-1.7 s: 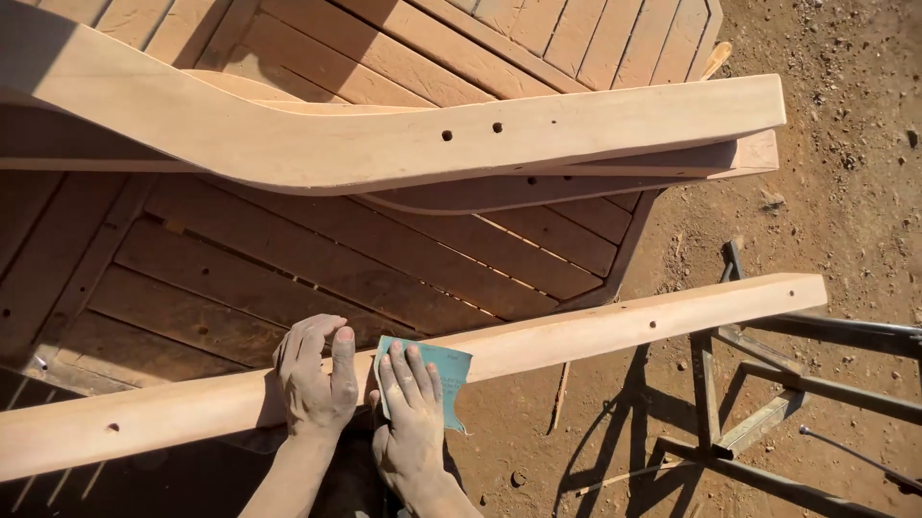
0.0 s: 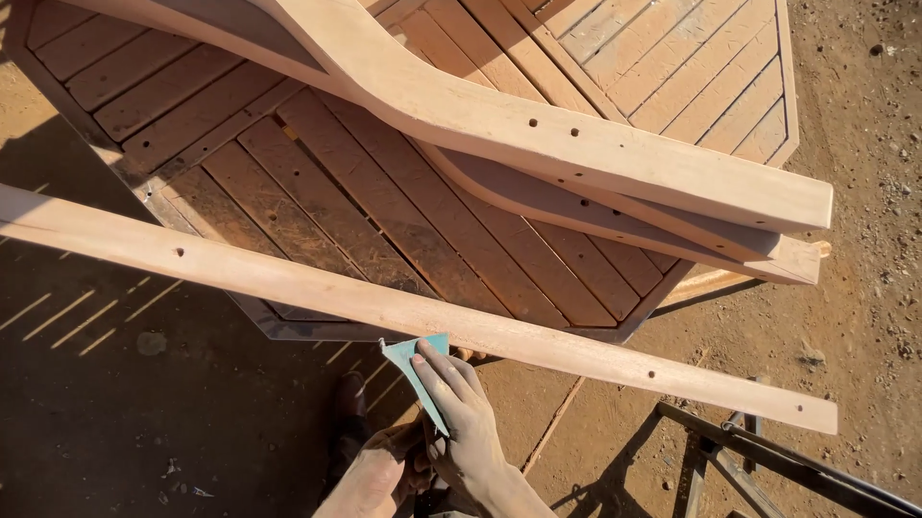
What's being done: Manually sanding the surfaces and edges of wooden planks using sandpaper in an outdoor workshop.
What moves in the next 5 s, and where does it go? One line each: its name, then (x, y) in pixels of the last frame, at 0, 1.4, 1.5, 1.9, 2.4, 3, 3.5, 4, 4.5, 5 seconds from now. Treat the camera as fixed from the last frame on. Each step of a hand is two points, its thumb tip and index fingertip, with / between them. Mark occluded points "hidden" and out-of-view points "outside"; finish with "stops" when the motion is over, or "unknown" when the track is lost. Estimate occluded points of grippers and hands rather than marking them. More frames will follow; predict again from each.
teal sandpaper sheet: (421, 367) (353, 305) (363, 309) (476, 341) (520, 350) (457, 348) (321, 321) (330, 307) (389, 319) (282, 310)
long wooden plank with drilled holes: (360, 302) (352, 301) (354, 300) (322, 293) (277, 286) (283, 280) (279, 282) (231, 265) (194, 252) (175, 245)
right hand: (436, 421)/(422, 358) (351, 359)/(347, 290) (368, 354)/(351, 295) (475, 376)/(468, 324) (534, 392)/(503, 330) (490, 385)/(439, 329) (343, 368)/(315, 306) (353, 346)/(321, 295) (379, 361)/(374, 308) (293, 335)/(240, 298)

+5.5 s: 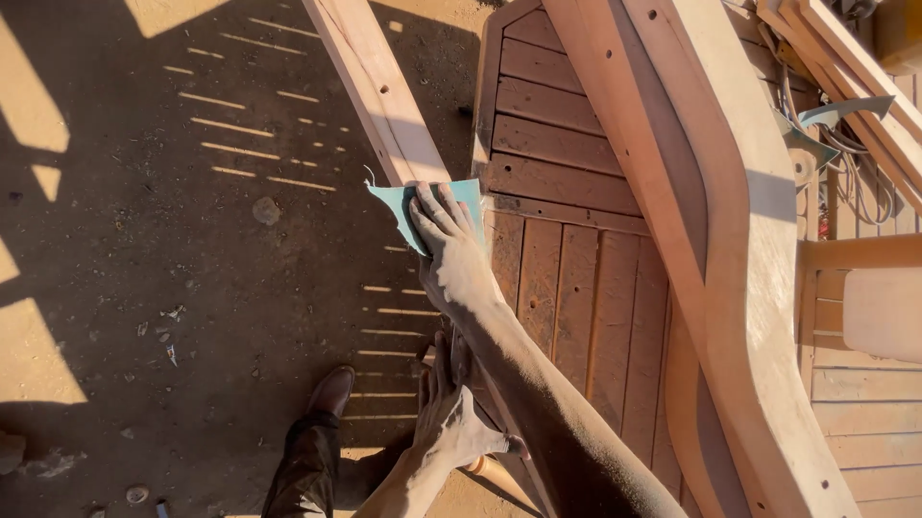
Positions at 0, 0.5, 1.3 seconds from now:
teal sandpaper sheet: (426, 210) (450, 249) (408, 172)
long wooden plank with drilled holes: (461, 266) (465, 274) (470, 285)
left hand: (520, 440)/(458, 337) (536, 459)/(461, 342) (508, 427)/(465, 343)
right hand: (439, 269)/(415, 213) (455, 288)/(432, 248) (418, 209)/(396, 174)

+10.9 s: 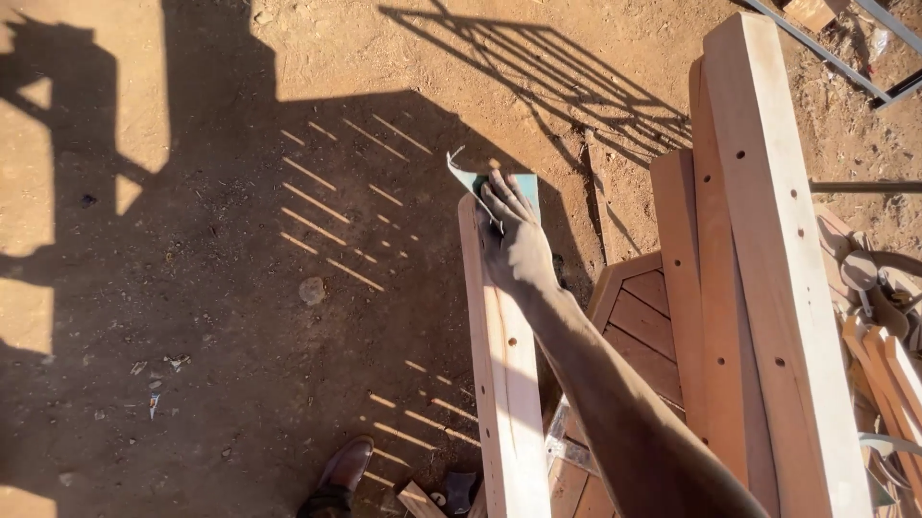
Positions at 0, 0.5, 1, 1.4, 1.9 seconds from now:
teal sandpaper sheet: (497, 191) outside (501, 275) outside (510, 513)
long wooden plank with drilled holes: hidden hidden (513, 454) (518, 481) outside
right hand: (475, 213)/(474, 184) outside (493, 310)/(493, 275) outside outside/(504, 503)

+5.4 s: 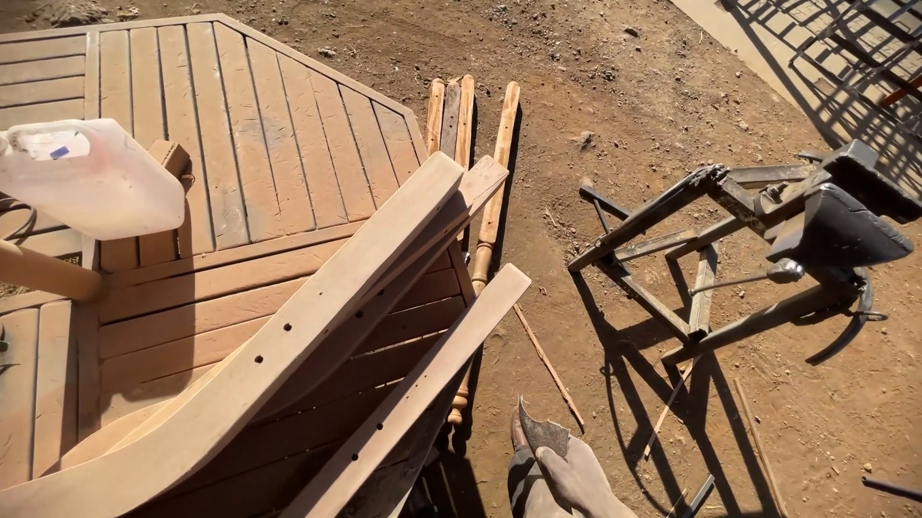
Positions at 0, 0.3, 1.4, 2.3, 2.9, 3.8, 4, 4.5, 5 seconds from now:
teal sandpaper sheet: (539, 430) (563, 360) (516, 272) (538, 284) (527, 273) (574, 312) (571, 306) (559, 298) (551, 293)
long wooden plank with drilled holes: (411, 399) (451, 358) (449, 336) (455, 333) (452, 337) (464, 333) (479, 327) (469, 343) (467, 338)
right hand: (541, 449)/(557, 466) (564, 375)/(553, 350) (523, 299)/(499, 265) (543, 316)/(525, 275) (544, 303)/(516, 270) (569, 335)/(568, 307) (566, 324)/(564, 302) (545, 320)/(543, 292) (547, 326)/(534, 286)

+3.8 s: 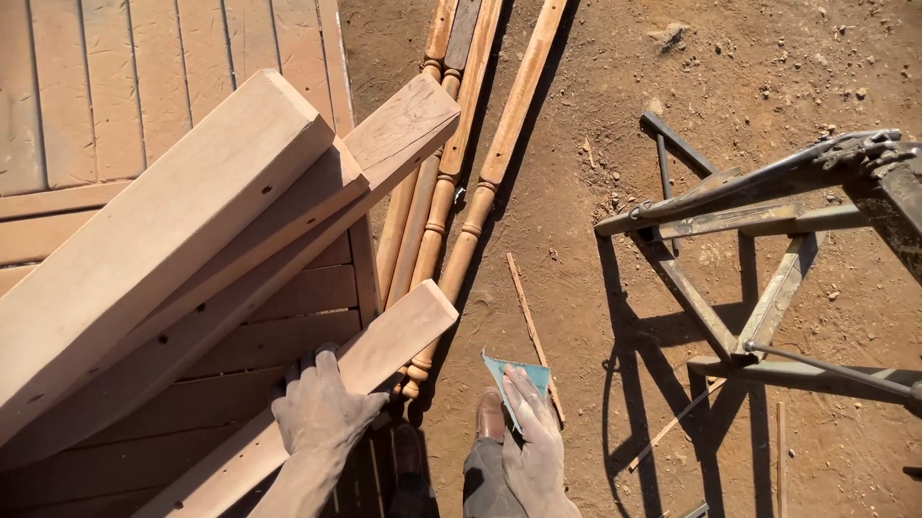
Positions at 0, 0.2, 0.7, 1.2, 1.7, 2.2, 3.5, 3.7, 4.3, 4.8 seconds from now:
teal sandpaper sheet: (519, 383) (506, 383) (489, 367) (483, 351) (489, 375) (480, 344) (478, 344) (484, 369) (471, 339) (509, 374)
long wooden plank with drilled holes: (310, 407) (314, 420) (299, 440) (299, 428) (307, 427) (297, 427) (292, 434) (295, 431) (288, 436) (304, 400)
left hand: (383, 394)/(332, 373) (400, 393)/(336, 381) (385, 366)/(354, 368) (393, 369)/(354, 368) (391, 372)/(353, 379) (394, 371)/(357, 378) (394, 371)/(356, 369) (392, 374)/(356, 375) (407, 393)/(367, 367) (378, 368)/(356, 363)
right hand: (502, 416)/(507, 378) (491, 413)/(495, 378) (456, 399)/(460, 355) (463, 406)/(452, 337) (481, 432)/(464, 364) (455, 369)/(449, 326) (454, 379)/(447, 333) (471, 434)/(460, 359) (443, 388)/(440, 327) (498, 408)/(505, 370)

